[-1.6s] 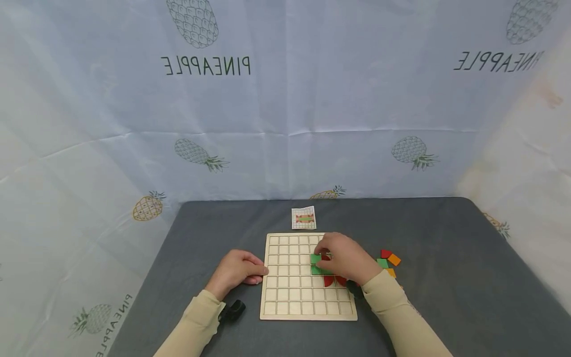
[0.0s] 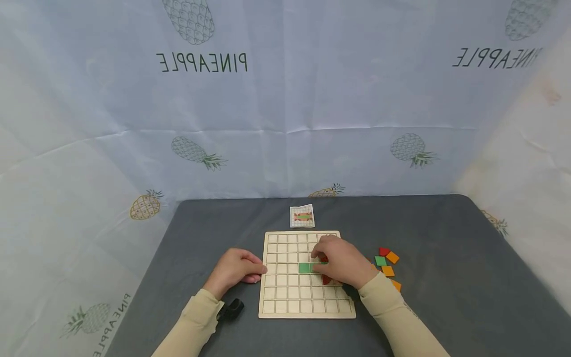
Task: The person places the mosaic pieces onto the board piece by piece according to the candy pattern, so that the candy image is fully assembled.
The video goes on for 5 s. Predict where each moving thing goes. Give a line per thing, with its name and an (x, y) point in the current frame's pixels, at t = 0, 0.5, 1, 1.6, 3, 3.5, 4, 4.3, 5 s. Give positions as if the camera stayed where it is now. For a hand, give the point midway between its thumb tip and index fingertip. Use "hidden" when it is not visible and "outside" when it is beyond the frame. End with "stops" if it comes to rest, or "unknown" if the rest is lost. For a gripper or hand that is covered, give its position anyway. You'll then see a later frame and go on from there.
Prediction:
green square tile: (380, 261) (380, 261) (380, 260) (376, 258) (293, 267) stops
right hand: (314, 269) (372, 263) (378, 265) (378, 265) (293, 272) (293, 274) (311, 262) (350, 254) (397, 265)

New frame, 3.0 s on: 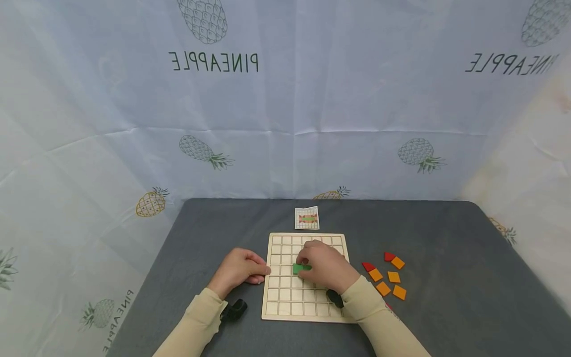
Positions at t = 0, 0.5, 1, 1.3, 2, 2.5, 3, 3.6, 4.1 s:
orange square tile: (398, 263) (398, 263) (398, 263) (399, 263) (400, 262) (403, 264) (365, 256) (323, 257) (320, 258)
right hand: (298, 274) (297, 275) (316, 265) (355, 258) (403, 270) (407, 272) (369, 262) (326, 262) (323, 264)

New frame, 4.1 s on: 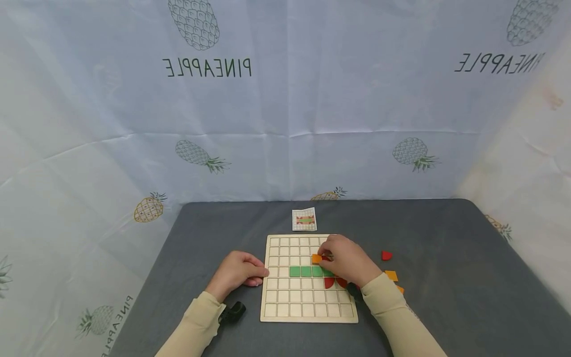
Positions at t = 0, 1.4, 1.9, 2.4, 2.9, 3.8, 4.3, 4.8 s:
orange square tile: (401, 290) (401, 290) (398, 290) (398, 290) (359, 270) (319, 282) stops
right hand: (320, 264) (385, 284) (403, 300) (400, 299) (362, 279) (323, 289) (321, 290) (327, 285)

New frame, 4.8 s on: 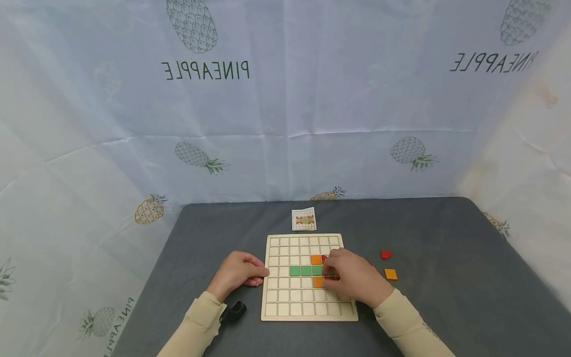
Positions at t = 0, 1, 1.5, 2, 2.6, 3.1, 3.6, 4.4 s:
orange square tile: (391, 274) (391, 274) (389, 273) (353, 259) (310, 257) (304, 259) stops
right hand: (327, 284) (392, 283) (390, 281) (355, 266) (311, 263) (305, 264) (307, 263) (376, 280)

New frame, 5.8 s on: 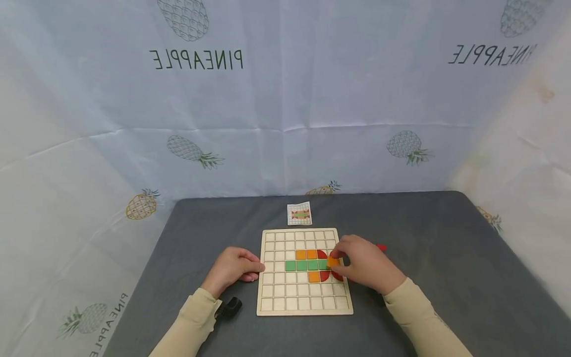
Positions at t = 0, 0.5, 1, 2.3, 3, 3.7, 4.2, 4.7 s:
orange square tile: (333, 262) (302, 274) stops
red quarter-circle tile: (361, 260) (361, 260) (361, 260) hidden (359, 260) (359, 257) (314, 247) (289, 254)
right hand: (335, 270) (303, 280) (304, 285) (327, 261) (363, 262) (362, 264) (315, 254) (290, 261)

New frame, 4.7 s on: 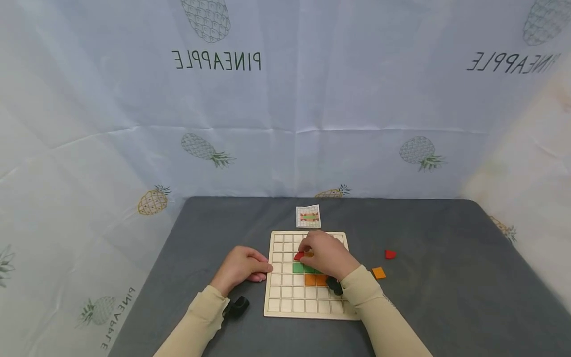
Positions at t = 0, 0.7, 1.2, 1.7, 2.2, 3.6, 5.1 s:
red quarter-circle tile: (364, 282) (364, 282) (364, 282) (364, 282) (364, 282) (366, 282) (301, 276)
right hand: (300, 263) (300, 262) (299, 259) (359, 260) (384, 287) (368, 288) (303, 282)

